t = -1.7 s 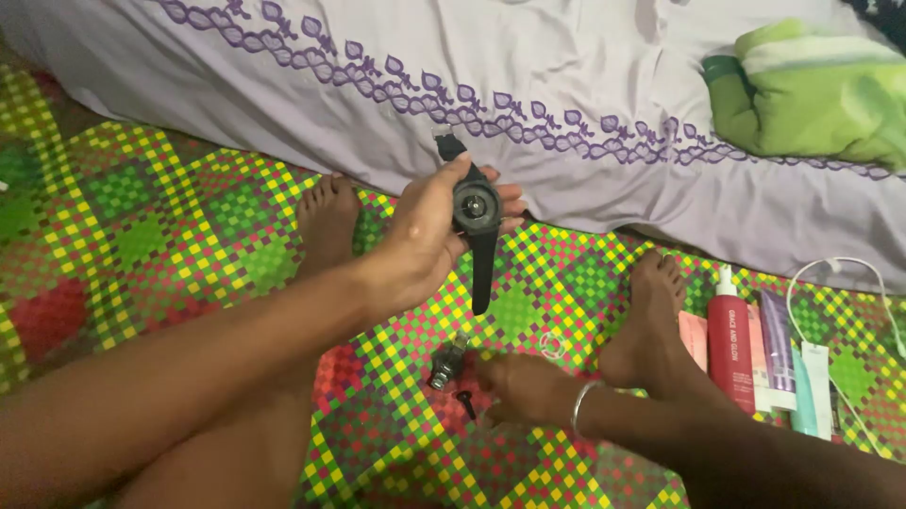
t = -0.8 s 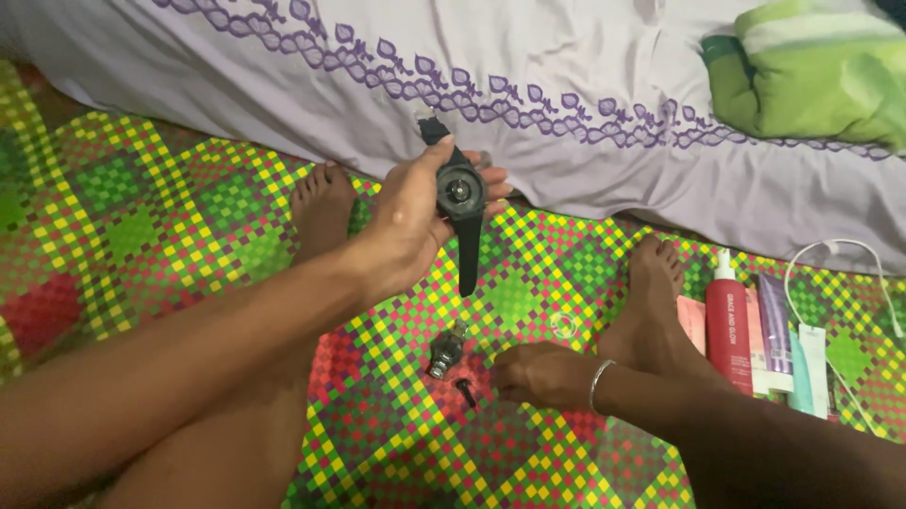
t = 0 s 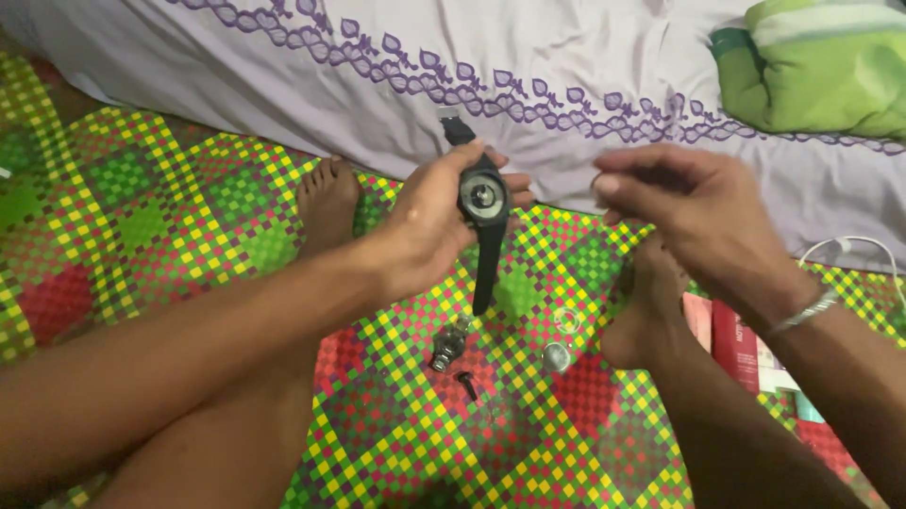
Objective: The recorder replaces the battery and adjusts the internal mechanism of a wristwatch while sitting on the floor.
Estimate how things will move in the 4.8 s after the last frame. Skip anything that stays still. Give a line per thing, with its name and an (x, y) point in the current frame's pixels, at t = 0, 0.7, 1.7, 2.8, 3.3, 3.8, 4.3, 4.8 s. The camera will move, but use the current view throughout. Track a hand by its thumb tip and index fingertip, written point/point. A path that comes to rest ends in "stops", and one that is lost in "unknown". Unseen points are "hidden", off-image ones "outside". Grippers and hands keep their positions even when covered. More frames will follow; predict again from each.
black wristwatch with rubber strap: (483, 197) (517, 223) (546, 237) (576, 260) stops
tiny silver button battery: (596, 174) (611, 205) (592, 228) (575, 244) hidden hidden hidden hidden
left hand: (474, 141)/(502, 162) (514, 158)/(546, 185) (531, 185)/(577, 183) (549, 209)/(615, 174) (552, 208)/(625, 171) (552, 211)/(621, 178) (546, 214)/(601, 183) (553, 211)/(614, 180)
right hand: (610, 192)/(601, 172) (631, 213)/(621, 197) (626, 235)/(613, 218) (600, 273)/(587, 232) (609, 250)/(628, 218) (600, 244)/(614, 210) (589, 242)/(601, 208) (594, 244)/(612, 208)

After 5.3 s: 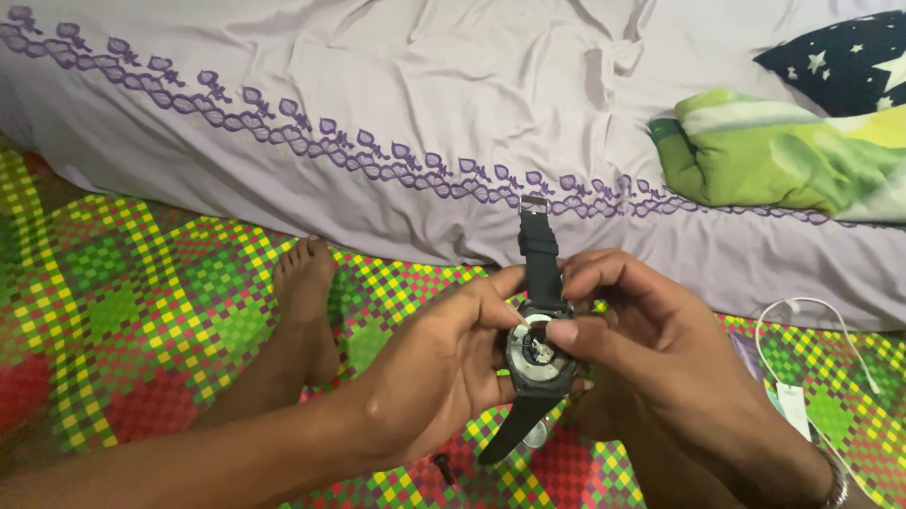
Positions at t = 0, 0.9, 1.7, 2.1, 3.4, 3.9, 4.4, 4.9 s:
black wristwatch with rubber strap: (539, 351) (534, 350) (543, 349) (545, 350) (563, 237) (611, 283) (612, 297) (615, 299)
left hand: (509, 304)/(572, 278) (511, 310)/(566, 277) (508, 305)/(577, 264) (505, 308)/(581, 264) (508, 244)/(529, 169) (560, 284)/(572, 201) (556, 281)/(571, 201) (565, 277)/(578, 200)
right hand: (562, 335)/(565, 307) (547, 342)/(552, 311) (596, 315)/(575, 291) (578, 350)/(575, 295) (560, 301)/(579, 258) (684, 309)/(613, 264) (688, 326)/(602, 272) (684, 327)/(588, 278)

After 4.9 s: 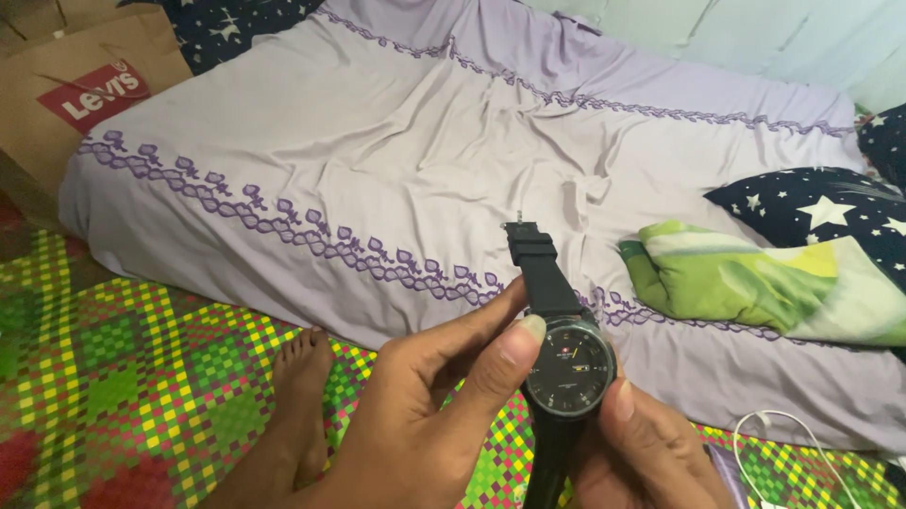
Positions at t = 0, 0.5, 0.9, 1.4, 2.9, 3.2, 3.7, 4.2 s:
black wristwatch with rubber strap: (569, 369) (569, 369) (568, 370) (568, 371) (563, 369) (562, 368) (561, 369) (501, 324)
left hand: (525, 343)/(540, 295) (524, 344)/(539, 296) (524, 344)/(537, 294) (524, 345)/(540, 294) (524, 345)/(535, 294) (523, 344)/(533, 295) (523, 343)/(534, 295) (463, 294)/(510, 286)
right hand: (625, 396)/(554, 357) (627, 397)/(557, 358) (627, 396)/(559, 357) (626, 396)/(556, 357) (618, 396)/(553, 359) (616, 393)/(550, 362) (616, 391)/(551, 353) (527, 351)/(531, 332)

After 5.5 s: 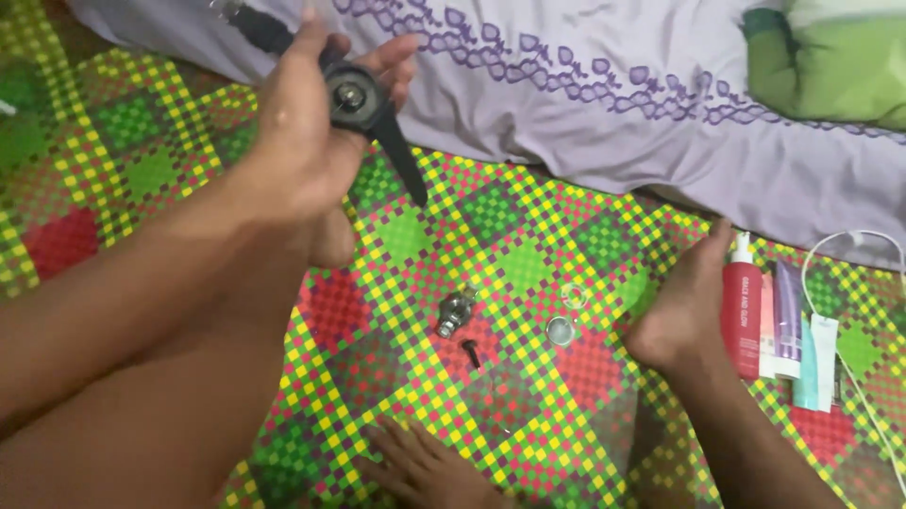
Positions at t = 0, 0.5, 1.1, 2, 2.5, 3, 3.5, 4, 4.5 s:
black wristwatch with rubber strap: (351, 98) (349, 96) (409, 149) (454, 195) (476, 192) (563, 200) (578, 204) stops
left hand: (311, 14)/(345, 40) (313, 10)/(343, 43) (413, 76)/(421, 107) (464, 155)/(474, 169) (484, 150)/(498, 161) (552, 214)/(586, 162) (579, 227)/(627, 139) (577, 231)/(617, 155) (588, 231)/(640, 159)
right hand: (726, 213)/(641, 210) (731, 204)/(676, 230) (586, 315)/(586, 303) (510, 283)/(509, 279) (619, 205)/(626, 201) (587, 220)/(601, 184) (601, 230)/(609, 187) (600, 226)/(609, 197) (604, 226)/(609, 202)

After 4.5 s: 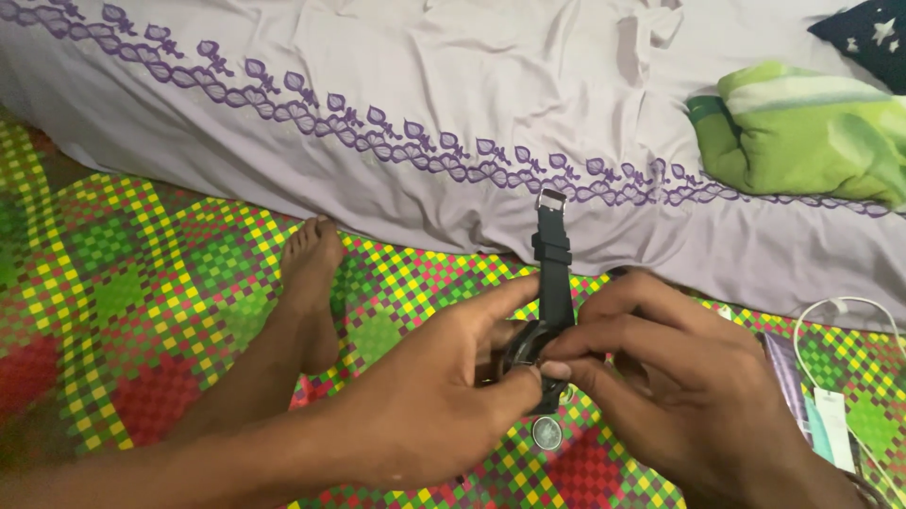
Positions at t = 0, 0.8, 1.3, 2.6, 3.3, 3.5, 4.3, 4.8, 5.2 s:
black wristwatch with rubber strap: (538, 359) (535, 359) (498, 322) (512, 332) (536, 356) (537, 364) (549, 373) stops
tiny silver button battery: hidden hidden hidden (663, 384) (581, 353) (546, 361) hidden hidden hidden
left hand: (544, 388)/(588, 307) (520, 372)/(563, 293) (500, 324)/(525, 265) (511, 339)/(541, 261) (544, 388)/(546, 283) (552, 398)/(572, 292) (557, 419)/(586, 307) (557, 427)/(599, 302) (559, 410)/(562, 298)
right hand: (564, 372)/(564, 351) (566, 289)/(555, 283) (503, 345)/(495, 345) (704, 392)/(669, 407) (600, 365)/(599, 353) (574, 371)/(575, 356) (582, 381)/(597, 356) (571, 372)/(596, 301) (581, 367)/(581, 308)

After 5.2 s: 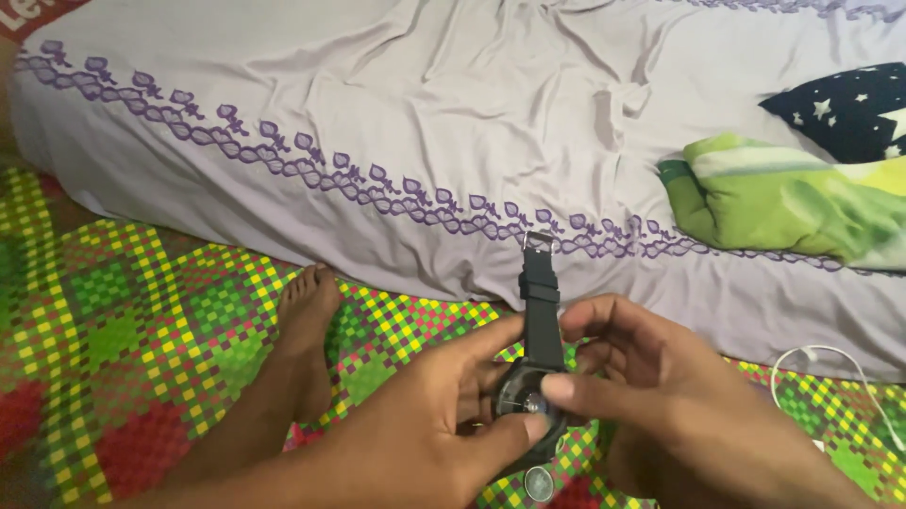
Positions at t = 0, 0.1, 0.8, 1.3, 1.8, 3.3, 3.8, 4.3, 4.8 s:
black wristwatch with rubber strap: (531, 404) (530, 403) (519, 375) (512, 315) (533, 304) (538, 349) stops
left hand: (536, 432)/(539, 330) (536, 428)/(541, 328) (536, 398)/(556, 318) (463, 300)/(492, 243) (503, 275)/(523, 240) (488, 261)/(569, 266) (490, 260)/(563, 269) stops
right hand: (556, 393)/(556, 340) (564, 384)/(559, 334) (592, 360)/(575, 324) (494, 399)/(521, 318) (579, 328)/(547, 294) (589, 391)/(532, 326) (587, 393)/(525, 340) (583, 395)/(518, 345) (582, 393)/(523, 337)

